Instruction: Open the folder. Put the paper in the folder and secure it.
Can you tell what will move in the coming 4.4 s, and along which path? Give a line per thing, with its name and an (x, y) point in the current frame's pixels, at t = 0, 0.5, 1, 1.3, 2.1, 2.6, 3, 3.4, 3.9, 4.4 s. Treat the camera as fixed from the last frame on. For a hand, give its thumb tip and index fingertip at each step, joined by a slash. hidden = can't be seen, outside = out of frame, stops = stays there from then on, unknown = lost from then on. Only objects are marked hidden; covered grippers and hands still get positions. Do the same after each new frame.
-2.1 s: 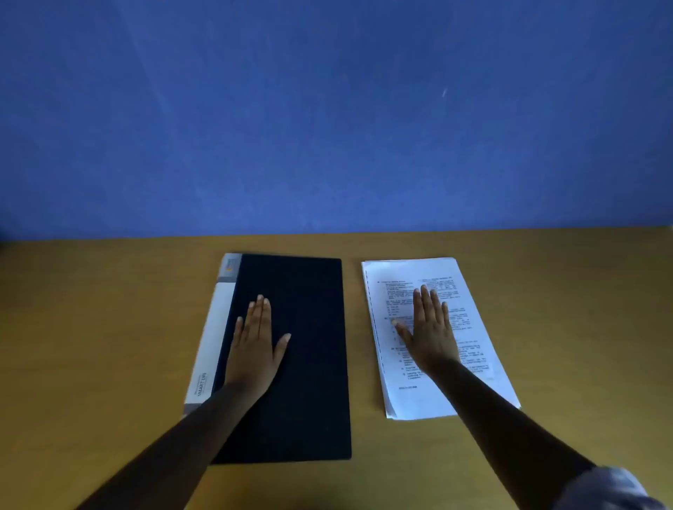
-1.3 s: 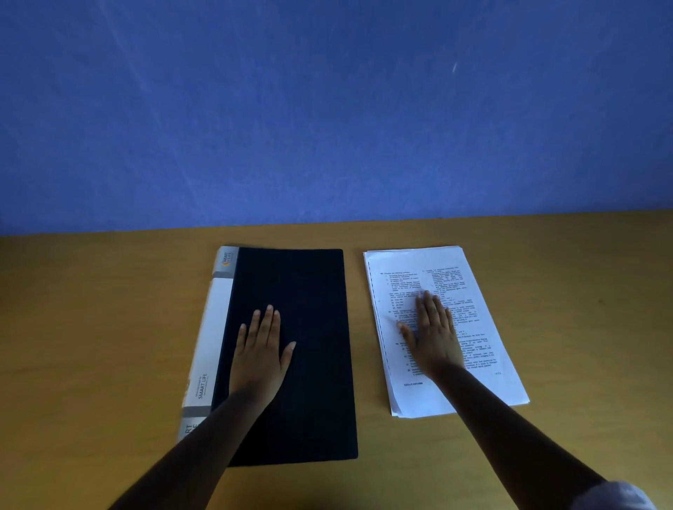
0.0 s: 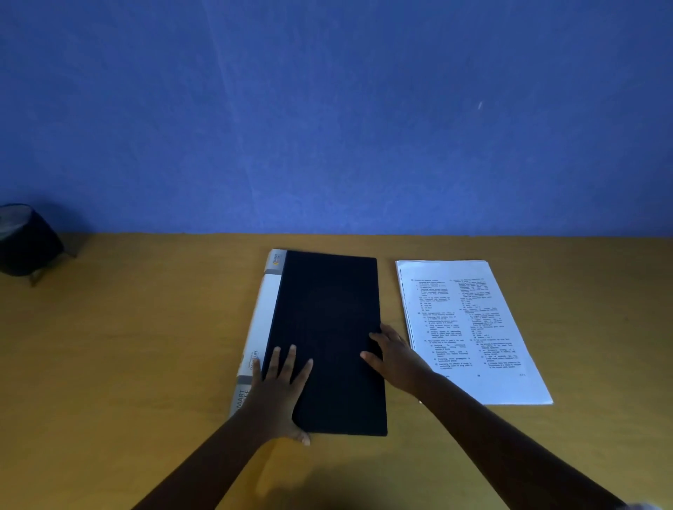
black folder with white spine label: (317, 339) (316, 330) (312, 329) (307, 331) (251, 327) (252, 326) (262, 328) stops
left hand: (308, 442)/(309, 356) (315, 420)/(308, 363) (302, 389)/(301, 386) (252, 382)/(256, 357) (128, 394)/(79, 419) (231, 356)/(200, 336) (274, 344)/(254, 318) (290, 360)/(263, 328) (294, 361)/(270, 331) (290, 358)/(265, 323)
right hand: (362, 351)/(371, 331) (362, 344)/(372, 331) (396, 330)/(394, 324) (334, 373)/(341, 343) (333, 387)/(335, 348) (334, 388)/(333, 351) (330, 356)/(341, 321) (339, 368)/(356, 332) (334, 365)/(344, 332) (334, 365)/(344, 333)

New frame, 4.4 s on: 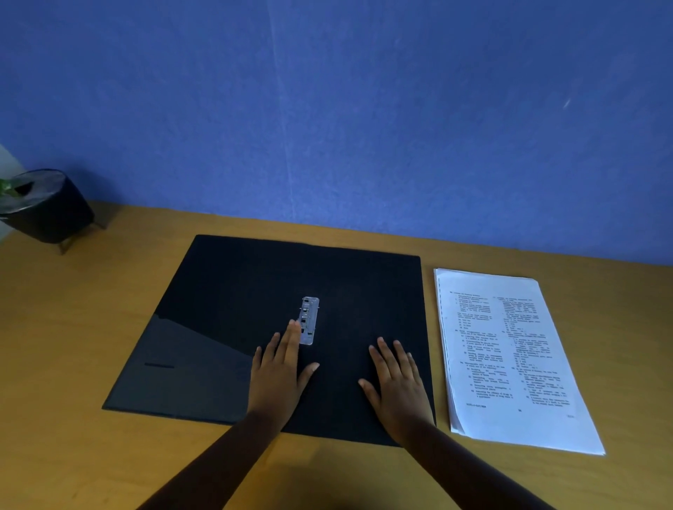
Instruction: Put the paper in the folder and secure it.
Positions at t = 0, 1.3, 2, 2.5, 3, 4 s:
stack of printed white paper: (506, 351) (506, 351) (506, 351) (506, 351) (508, 351) (462, 309)
left hand: (315, 363)/(293, 322) (370, 303)/(364, 281) (467, 349)/(463, 348) (464, 344)/(477, 342) (462, 343)/(466, 341) (413, 296)/(415, 292)
right hand: (361, 377)/(374, 342) (372, 372)/(380, 340) (551, 361)/(582, 357) (552, 349)/(589, 366) (554, 346)/(563, 355) (523, 338)/(505, 318)

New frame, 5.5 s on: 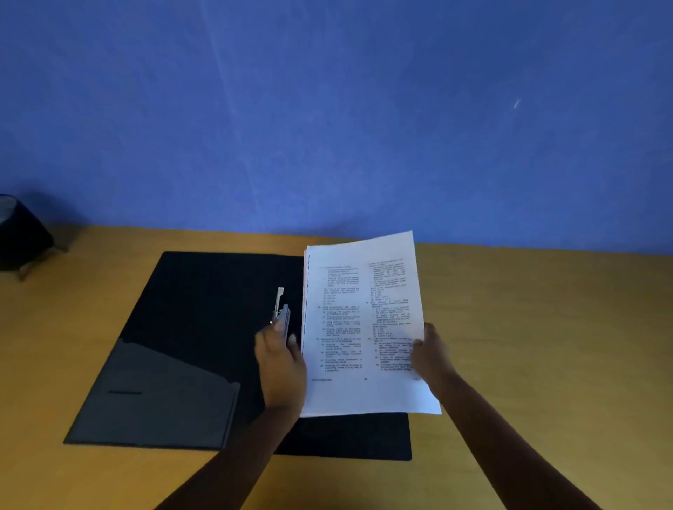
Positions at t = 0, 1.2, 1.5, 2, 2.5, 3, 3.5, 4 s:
stack of printed white paper: (364, 326) (383, 338) stops
left hand: (289, 340)/(281, 319) (294, 346)/(288, 319) (303, 357)/(300, 330) (306, 356)/(301, 329) (342, 438)/(337, 378) (343, 431)/(335, 376) (343, 426)/(333, 378) (344, 429)/(322, 370)
right hand: (422, 343)/(414, 328) (433, 354)/(439, 339) (433, 338)/(438, 324) (438, 334)/(441, 321) (434, 303)/(434, 283) (437, 275)/(419, 257) (439, 279)/(422, 255) (445, 320)/(444, 310)

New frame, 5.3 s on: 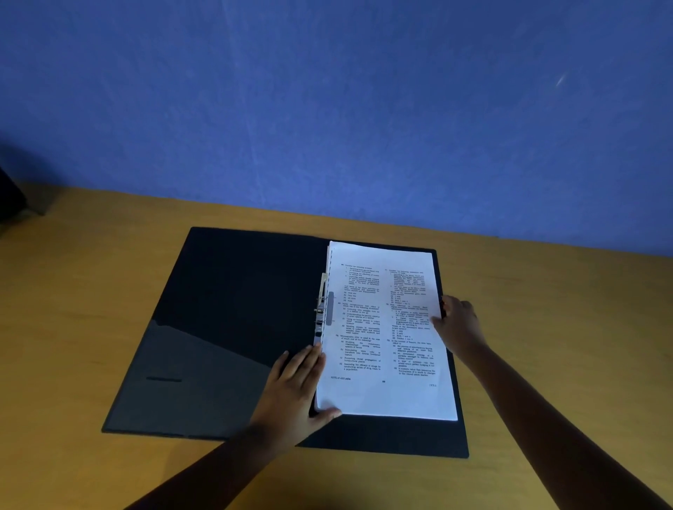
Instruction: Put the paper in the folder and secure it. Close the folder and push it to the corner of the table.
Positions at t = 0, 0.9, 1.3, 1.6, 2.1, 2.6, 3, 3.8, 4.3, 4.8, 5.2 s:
left hand: (338, 410)/(317, 365) (339, 411)/(320, 363) (334, 397)/(318, 342) (311, 305)/(302, 282) (312, 273)/(319, 267) (330, 309)/(315, 318) (329, 326)/(299, 325) (336, 332)/(294, 293) (335, 332)/(293, 292) (314, 329)/(283, 297) (206, 340)/(166, 327)
right hand: (434, 318)/(444, 297) (395, 362)/(387, 312) (394, 362)/(386, 312) (394, 363)/(387, 311) (393, 362)/(386, 308) (391, 360)/(387, 307) (392, 360)/(386, 307) (391, 360)/(387, 308) (393, 360)/(386, 309) (392, 362)/(390, 312) (414, 359)/(441, 323)

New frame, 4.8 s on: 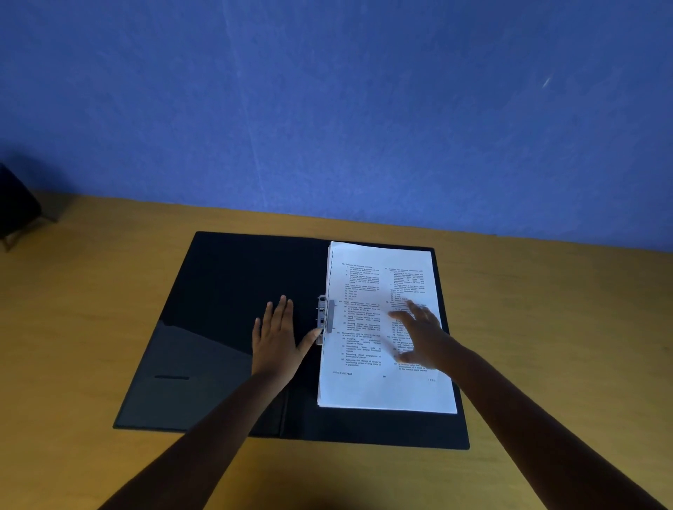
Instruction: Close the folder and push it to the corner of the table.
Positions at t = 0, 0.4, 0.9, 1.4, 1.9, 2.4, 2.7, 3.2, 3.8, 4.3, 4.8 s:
black folder with white spine label: (304, 331) (304, 331) (306, 333) (309, 326) (373, 334) (390, 341) (382, 342) (386, 342) (294, 313) (203, 302) (187, 291)
left hand: (316, 327)/(286, 297) (212, 338)/(174, 327) unknown
right hand: (393, 358)/(390, 309) (414, 355)/(441, 319) (414, 346)/(447, 322) (416, 347)/(445, 324) (450, 337)/(444, 335) (469, 344)/(453, 345) (449, 349)/(448, 346) (440, 349)/(451, 343) (359, 348)/(356, 320) (259, 326)/(273, 299) (237, 317)/(240, 295)

